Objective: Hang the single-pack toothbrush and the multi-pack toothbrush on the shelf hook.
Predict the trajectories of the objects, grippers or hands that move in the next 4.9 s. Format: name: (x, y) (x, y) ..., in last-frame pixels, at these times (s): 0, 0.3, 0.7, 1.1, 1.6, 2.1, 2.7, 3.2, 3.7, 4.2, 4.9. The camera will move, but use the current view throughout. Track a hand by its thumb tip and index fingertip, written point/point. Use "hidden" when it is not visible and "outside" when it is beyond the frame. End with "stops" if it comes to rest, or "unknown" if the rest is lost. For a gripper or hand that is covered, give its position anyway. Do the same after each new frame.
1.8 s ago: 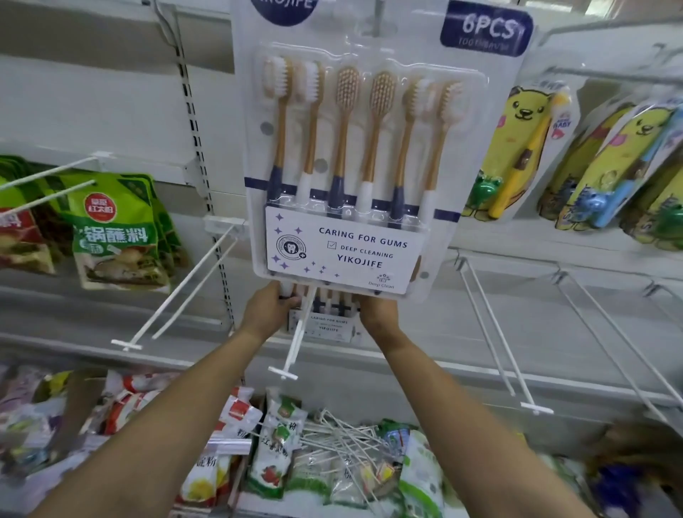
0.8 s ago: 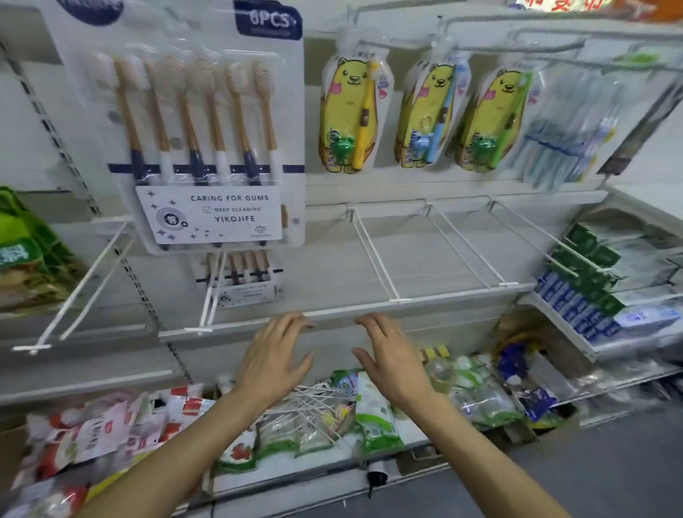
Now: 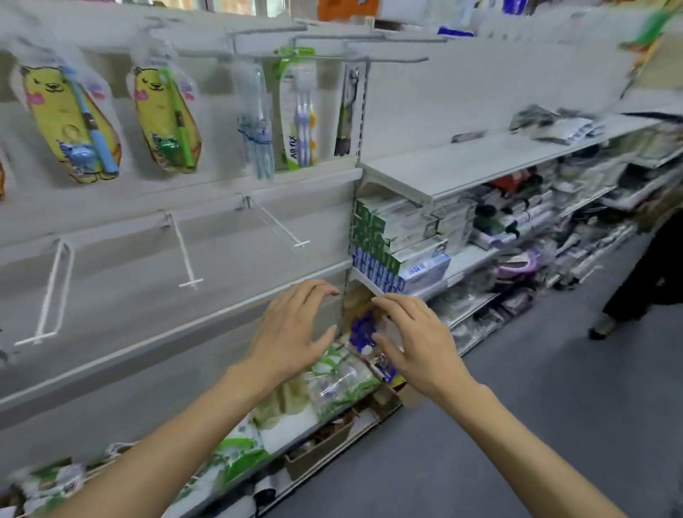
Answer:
single-pack black and pink toothbrush: (467, 137) (467, 137) (467, 137) (467, 137) (467, 137) (467, 137) (478, 135) (472, 143) (491, 122) (493, 116) (484, 154)
green All-fix three-pack of toothbrushes: hidden hidden (553, 129) (553, 129) (553, 129) (553, 129) (553, 129) (551, 130) (551, 129) (532, 121) (507, 128)
left hand: (334, 328)/(334, 295) (409, 301)/(411, 265) (436, 250)/(439, 222) (449, 189)/(450, 170) (463, 157)/(463, 142) (486, 136)/(485, 123) (477, 132)/(478, 126) (478, 134)/(476, 134) (501, 122)/(498, 119) (510, 116)/(507, 117) (510, 140)/(494, 144)
right hand: (376, 337)/(379, 303) (449, 305)/(450, 272) (471, 263)/(472, 235) (487, 196)/(490, 174) (495, 164)/(493, 151) (521, 149)/(518, 136) (548, 133)/(546, 121) (552, 124)/(564, 124) (550, 131)/(568, 103) (537, 119)/(535, 109) (517, 127)/(512, 120)

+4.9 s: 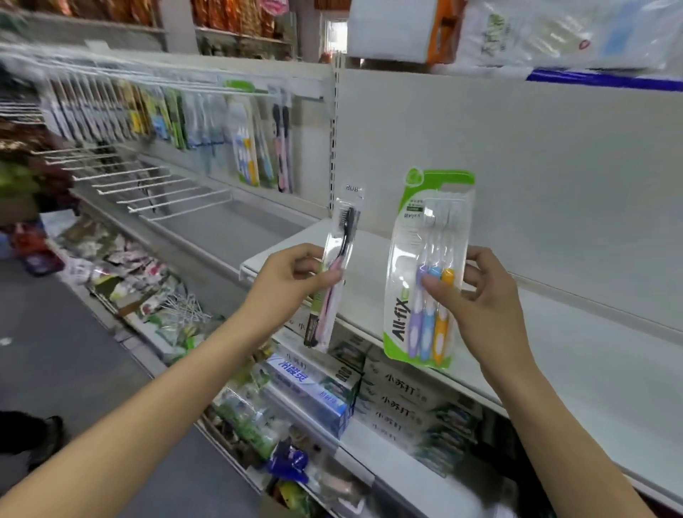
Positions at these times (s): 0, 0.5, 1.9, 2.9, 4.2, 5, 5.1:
single-pack black and pink toothbrush: (334, 272) (235, 230) (178, 138) (272, 142) (266, 131) stops
green All-fix three-pack of toothbrushes: (429, 269) (307, 239) (227, 204) (232, 219) (185, 185) (155, 145) (152, 145)
left hand: (345, 271)/(336, 262) (232, 234)/(237, 224) (176, 158)/(175, 140) (272, 148)/(277, 144) (172, 224)/(185, 214) (145, 188)/(156, 178) (144, 189)/(155, 178)
right hand: (426, 276)/(443, 260) (297, 239)/(316, 228) (217, 210)/(230, 199) (225, 224)/(241, 217) (163, 188)/(178, 177) (141, 145)/(145, 139) (138, 145)/(140, 139)

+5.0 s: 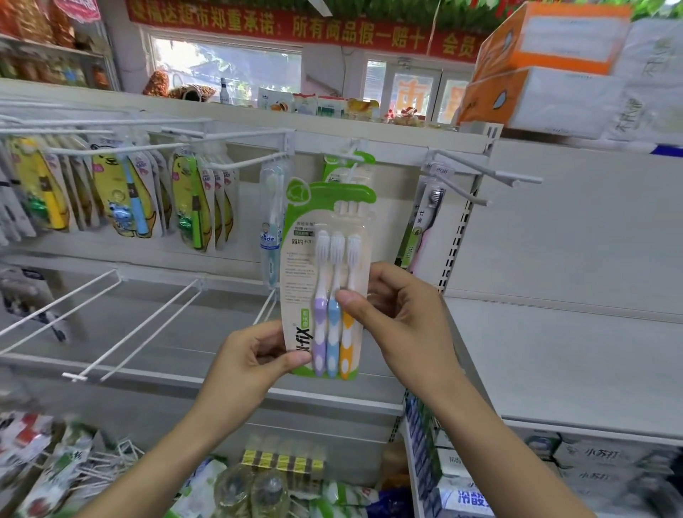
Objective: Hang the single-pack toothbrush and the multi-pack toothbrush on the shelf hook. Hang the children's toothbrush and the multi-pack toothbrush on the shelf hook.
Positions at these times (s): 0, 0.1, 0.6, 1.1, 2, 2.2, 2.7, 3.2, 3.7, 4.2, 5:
green All-fix three-pack of toothbrushes: (327, 280) (326, 281) (325, 258) (339, 232) (344, 221) stops
left hand: (308, 357)/(315, 331) (308, 359)/(316, 332) (311, 335)/(312, 305) (321, 287)/(330, 271) (331, 296)/(321, 290) (335, 308)/(328, 290) (445, 367)/(450, 328) outside outside outside outside
right hand: (344, 293)/(341, 279) (343, 296)/(339, 283) (341, 266)/(337, 256) (350, 233)/(349, 229) (353, 248)/(364, 249) (375, 295)/(384, 275) (508, 387)/(511, 347) outside outside outside outside

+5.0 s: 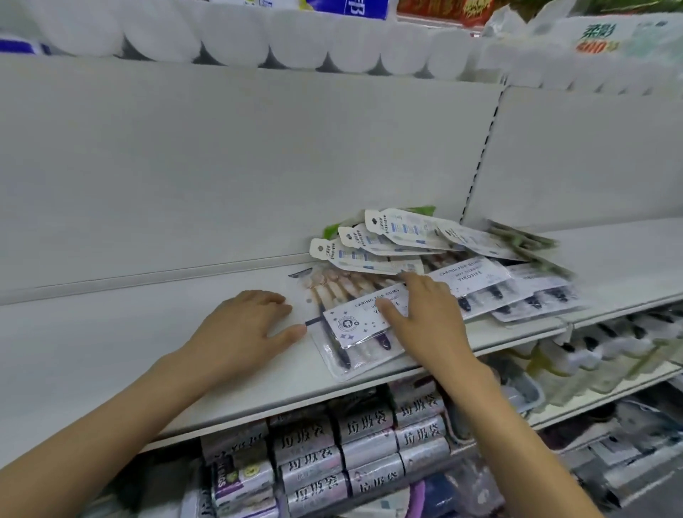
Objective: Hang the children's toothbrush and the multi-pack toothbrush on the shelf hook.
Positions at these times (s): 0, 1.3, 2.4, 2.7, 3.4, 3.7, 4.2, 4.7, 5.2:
white and navy six-pack of toothbrushes: (354, 312) (278, 312) (93, 272) (28, 273) outside outside hidden hidden hidden
blue children's toothbrush in yellow bear pack: (366, 260) (311, 258) (241, 226) (179, 230) (51, 242) outside outside hidden outside
left hand: (309, 327)/(293, 305) (251, 312)/(242, 265) (44, 301)/(30, 256) outside outside outside unknown
right hand: (380, 296)/(400, 273) (306, 273)/(324, 267) (214, 237)/(217, 222) (139, 237)/(140, 218) outside outside unknown

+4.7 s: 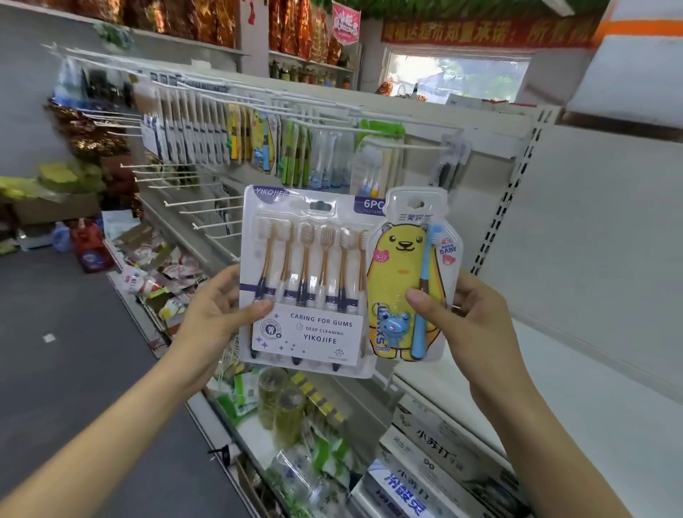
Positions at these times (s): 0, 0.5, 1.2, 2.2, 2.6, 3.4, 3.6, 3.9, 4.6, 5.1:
white and navy six-pack of toothbrushes: (309, 281) (291, 236) (234, 209) (186, 195) (152, 159) (135, 146) (148, 154) (150, 157) (156, 165) (149, 166)
blue children's toothbrush in yellow bear pack: (411, 277) (370, 245) (304, 223) (225, 182) (197, 160) (172, 125) (176, 123) (182, 126) (202, 134) (250, 139)
left hand: (271, 306)/(267, 270) (253, 252)/(258, 221) (204, 210)/(214, 186) (152, 193)/(171, 177) (117, 156)/(148, 152) (113, 148)/(130, 137) (126, 158)/(138, 142) (127, 159)/(143, 145) (132, 168)/(146, 153) (124, 169)/(137, 154)
right hand: (413, 292)/(413, 276) (366, 257)/(371, 243) (298, 231)/(310, 220) (219, 191)/(231, 180) (189, 169)/(202, 160) (161, 129)/(180, 127) (165, 128)/(184, 125) (171, 129)/(192, 125) (197, 132)/(211, 129) (245, 138)/(255, 138)

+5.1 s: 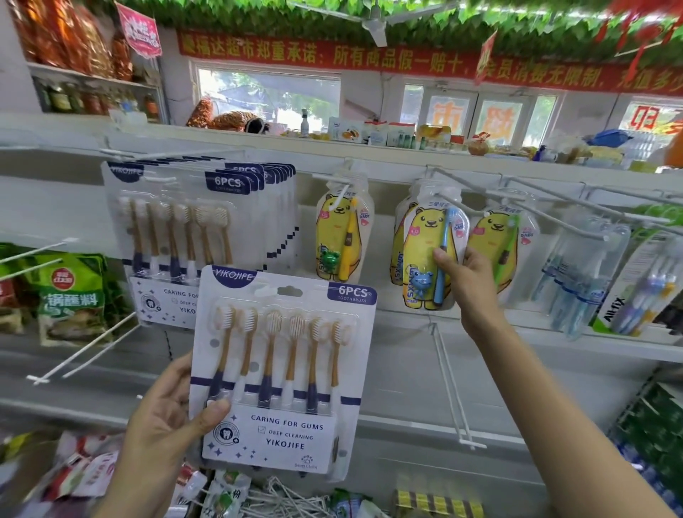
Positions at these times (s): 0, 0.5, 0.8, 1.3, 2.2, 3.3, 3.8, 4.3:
white and navy six-pack of toothbrushes: (281, 372) (253, 391) (249, 404) (160, 499) (116, 483) (174, 400) (218, 360) (223, 361)
blue children's toothbrush in yellow bear pack: (432, 251) (421, 242) stops
left hand: (226, 413)/(220, 356) (209, 438)/(186, 379) (195, 445)/(180, 389) outside/(154, 476) (116, 507)/(128, 471) (166, 422)/(173, 393) (205, 367)/(207, 357) (207, 366)/(203, 357)
right hand: (435, 252)/(435, 246) (427, 252)/(462, 240) (384, 308)/(387, 298) outside/(248, 460) (185, 476)/(188, 459) (222, 400)/(225, 387) (254, 345)/(265, 331) (256, 356)/(270, 347)

